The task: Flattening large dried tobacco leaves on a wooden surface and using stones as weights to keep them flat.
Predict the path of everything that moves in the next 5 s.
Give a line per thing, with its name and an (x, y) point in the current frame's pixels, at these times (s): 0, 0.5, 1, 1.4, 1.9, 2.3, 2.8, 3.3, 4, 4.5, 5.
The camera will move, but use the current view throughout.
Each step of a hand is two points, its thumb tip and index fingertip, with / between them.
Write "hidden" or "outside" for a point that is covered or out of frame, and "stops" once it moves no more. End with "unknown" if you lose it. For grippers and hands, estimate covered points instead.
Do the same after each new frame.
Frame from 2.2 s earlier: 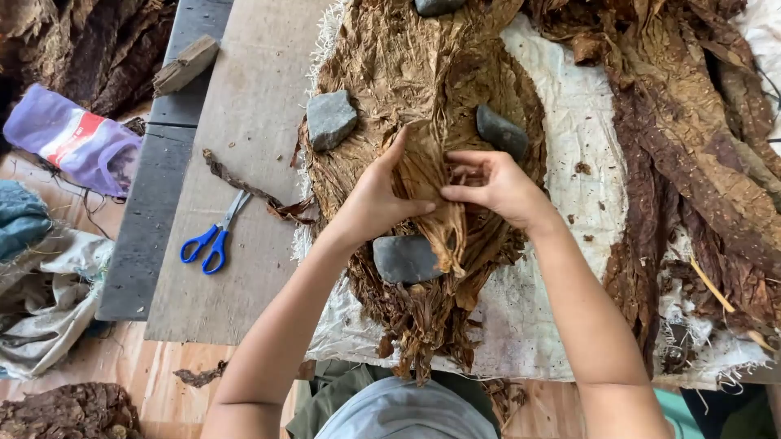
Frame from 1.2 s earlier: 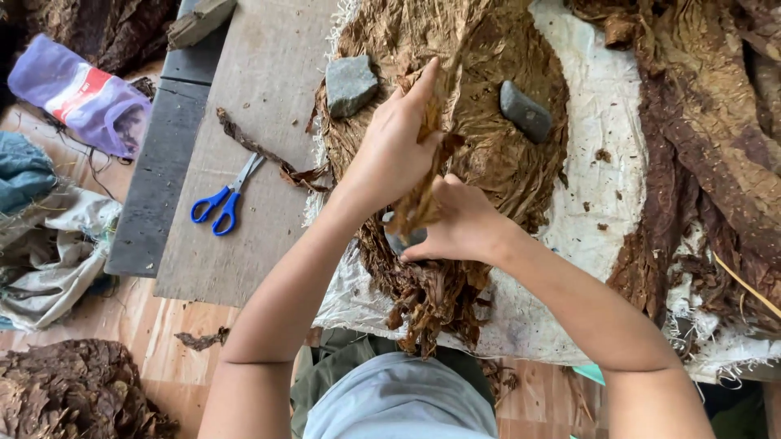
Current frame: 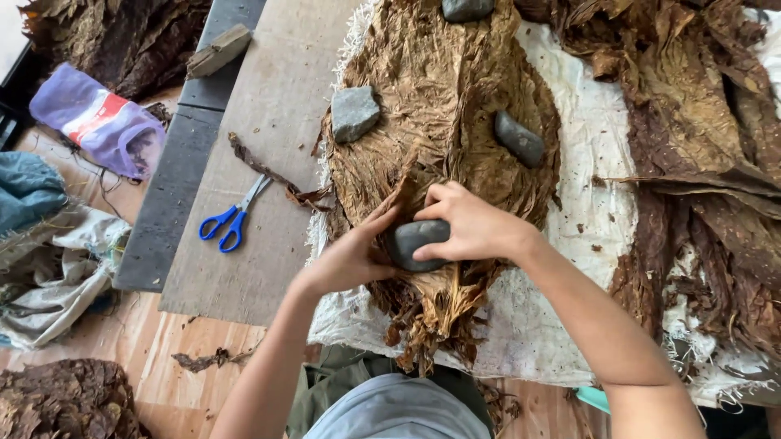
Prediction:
angular light gray stone: (354, 113) (354, 113) (354, 113) (354, 113) (354, 113) (354, 113) (354, 113) (354, 113) (354, 113) (354, 113) (368, 101)
broad tan tobacco leaf: (445, 165) (436, 160) (440, 156) (446, 161) (461, 102) (487, 67) (477, 53) (478, 48) (447, 123) (432, 137) (425, 146)
left hand: (395, 275)/(407, 200) (401, 186)/(394, 164) (387, 142)/(374, 143) (400, 108)/(390, 97) outside/(470, 7) outside outside (384, 7)/outside (369, 55)/(381, 21) (371, 63)/(374, 31) (372, 165)/(362, 99)
right hand: (421, 262)/(418, 227) (403, 265)/(419, 228) (379, 240)/(408, 203) (476, 78)/(501, 81) (496, 24)/(501, 23) outside outside (570, 22)/outside (541, 74)/(528, 49) (388, 69)/(371, 47) (381, 89)/(360, 75)

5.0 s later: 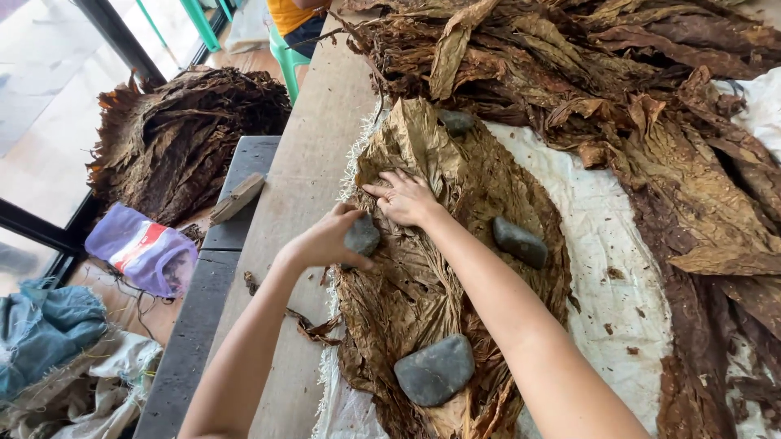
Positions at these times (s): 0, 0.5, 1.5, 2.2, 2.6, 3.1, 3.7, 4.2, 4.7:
angular light gray stone: (361, 235) (363, 163) (380, 175) stops
broad tan tobacco leaf: (430, 244) (427, 246) (432, 252) (433, 247) (438, 227) (435, 234) (442, 234) (450, 230) (441, 220)
left hand: (377, 277)/(364, 214) (365, 152)/(365, 164) (391, 179)/(365, 161) (368, 175)/(363, 169) (370, 174)/(366, 170) (368, 178)/(364, 173) (370, 180)/(365, 173) (368, 180)/(363, 172) (505, 207)/(503, 195)
right hand: (382, 200)/(362, 190) (378, 203)/(369, 196) (387, 191)/(392, 193) (386, 191)/(393, 187) (439, 114)/(467, 102) (415, 138)/(445, 138) (373, 141)/(344, 135) (491, 168)/(517, 172) (513, 140)/(515, 141)

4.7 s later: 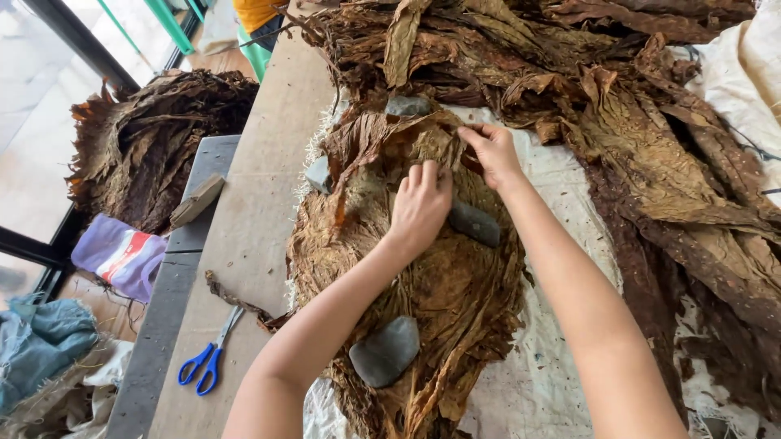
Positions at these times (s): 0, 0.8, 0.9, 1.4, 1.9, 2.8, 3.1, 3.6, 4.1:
oblong dark gray stone: (473, 223) (492, 245) (443, 202) (399, 202) (394, 194) (488, 257) (493, 245) stops
rounded dark stone: (408, 107) (408, 107) (408, 107) (408, 107) (408, 107) (408, 107) (408, 107) (414, 99) (419, 91)
broad tan tobacco leaf: (393, 207) (399, 211) (404, 238) (405, 234) (408, 225) (406, 224) (406, 237) (417, 223) (423, 219)
left hand: (448, 189)/(445, 177) (503, 271)/(483, 235) (456, 216)/(438, 198) (410, 221)/(384, 203) (410, 208)/(378, 195) (482, 274)/(495, 238) (478, 229)/(488, 215) (450, 93)/(454, 85) (425, 104)/(405, 91)
right hand: (460, 122)/(463, 124) (453, 170)/(463, 158) (454, 173)/(465, 149) (444, 209)/(431, 192) (407, 189)/(421, 192) (511, 252)/(506, 224) (514, 242)/(513, 232) (472, 138)/(475, 144) (476, 150)/(484, 154)

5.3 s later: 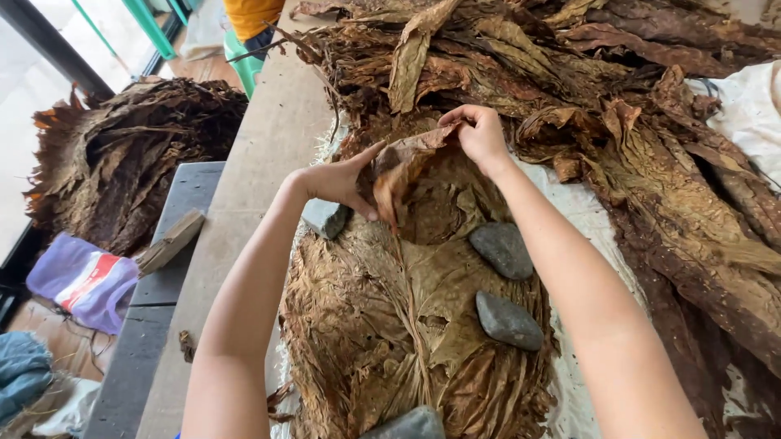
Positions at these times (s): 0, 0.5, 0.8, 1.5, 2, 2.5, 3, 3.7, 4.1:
oblong dark gray stone: (509, 321) (509, 321) (509, 321) (509, 321) (509, 321) (509, 321) (509, 321) (519, 331) (510, 230)
rounded dark stone: (502, 249) (502, 249) (502, 249) (512, 247) (527, 266) (383, 105) (376, 123) stops
broad tan tobacco leaf: (412, 274) (403, 247) (399, 237) (408, 229) (413, 223) (408, 257) (408, 257) (409, 245) (408, 235)
left hand: (379, 226)/(386, 142) (381, 92)/(381, 90) (388, 57)/(377, 49) (488, 292)/(510, 253) (497, 259)/(531, 244) (391, 127)/(376, 96) (407, 160)/(404, 142) (507, 349)/(527, 313) (509, 252)/(508, 213)
right hand: (460, 123)/(439, 117) (413, 122)/(410, 107) (407, 81)/(406, 70) unknown

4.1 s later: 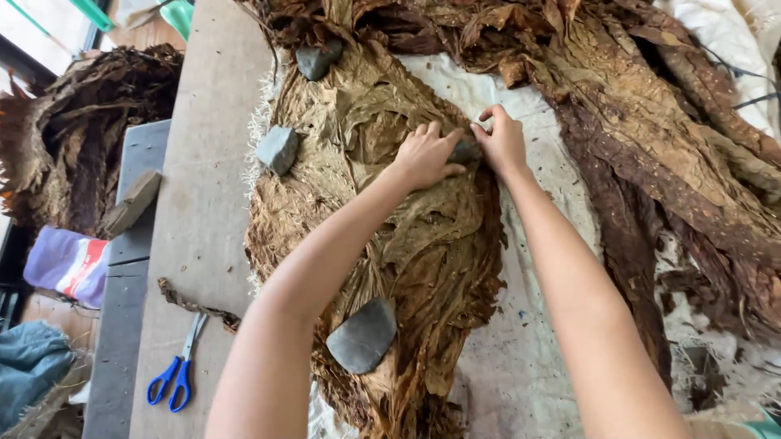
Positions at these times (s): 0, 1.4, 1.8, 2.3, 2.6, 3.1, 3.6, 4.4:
oblong dark gray stone: (464, 150) (439, 157) stops
broad tan tobacco leaf: (360, 171) (356, 216) stops
long dark brown tobacco leaf: hidden hidden (673, 218) (692, 209) (687, 141) (457, 65) (280, 206) (256, 213)
thin twisted leaf scrap: (195, 306) (195, 306) (217, 340) (498, 389) (568, 382) stops
left hand: (465, 173)/(461, 133) (317, 242)/(321, 219) (219, 337)/(221, 327) outside/(506, 412) (444, 410)/(465, 371) (333, 253)/(346, 239) (307, 232)/(327, 224) (269, 239)/(243, 233)
right hand: (472, 129)/(482, 120) (422, 202)/(420, 170) (421, 201)/(423, 174) (602, 225)/(611, 197) (773, 168)/(764, 178) (503, 136)/(468, 126) (325, 201)/(321, 188) (322, 256)/(319, 234)

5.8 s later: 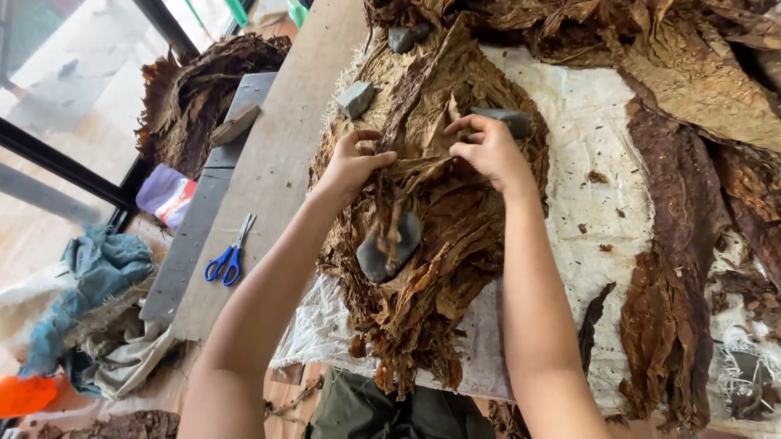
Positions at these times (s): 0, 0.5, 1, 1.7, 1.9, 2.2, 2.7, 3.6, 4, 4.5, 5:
large flat gray stone: (389, 246) (389, 246) (389, 246) (389, 246) (389, 246) (389, 246) (389, 246) (440, 187) (493, 172) (434, 214) (422, 240)
long dark brown tobacco leaf: (415, 122) (455, 129) (434, 106) (437, 114) (436, 109) (443, 88) (418, 109) (401, 136) (414, 143) (419, 151) (421, 158)
left hand: (399, 161)/(380, 138) (338, 160)/(346, 142) (439, 171)/(438, 119) (390, 186)/(416, 182) (401, 175)/(405, 175) (420, 176)/(389, 142) (380, 149)/(372, 85) (404, 183)/(376, 144) (408, 197)/(402, 172) (389, 244)/(382, 199) (422, 280)/(383, 211)
right hand: (448, 154)/(444, 132) (452, 144)/(479, 121) (441, 121)/(454, 93) (455, 143)/(464, 115) (453, 116)/(460, 86) (475, 147)/(479, 105) (406, 225)/(439, 178) (443, 203)/(444, 161) (511, 186)/(481, 157) (427, 222)/(438, 185) (413, 240)/(425, 219)

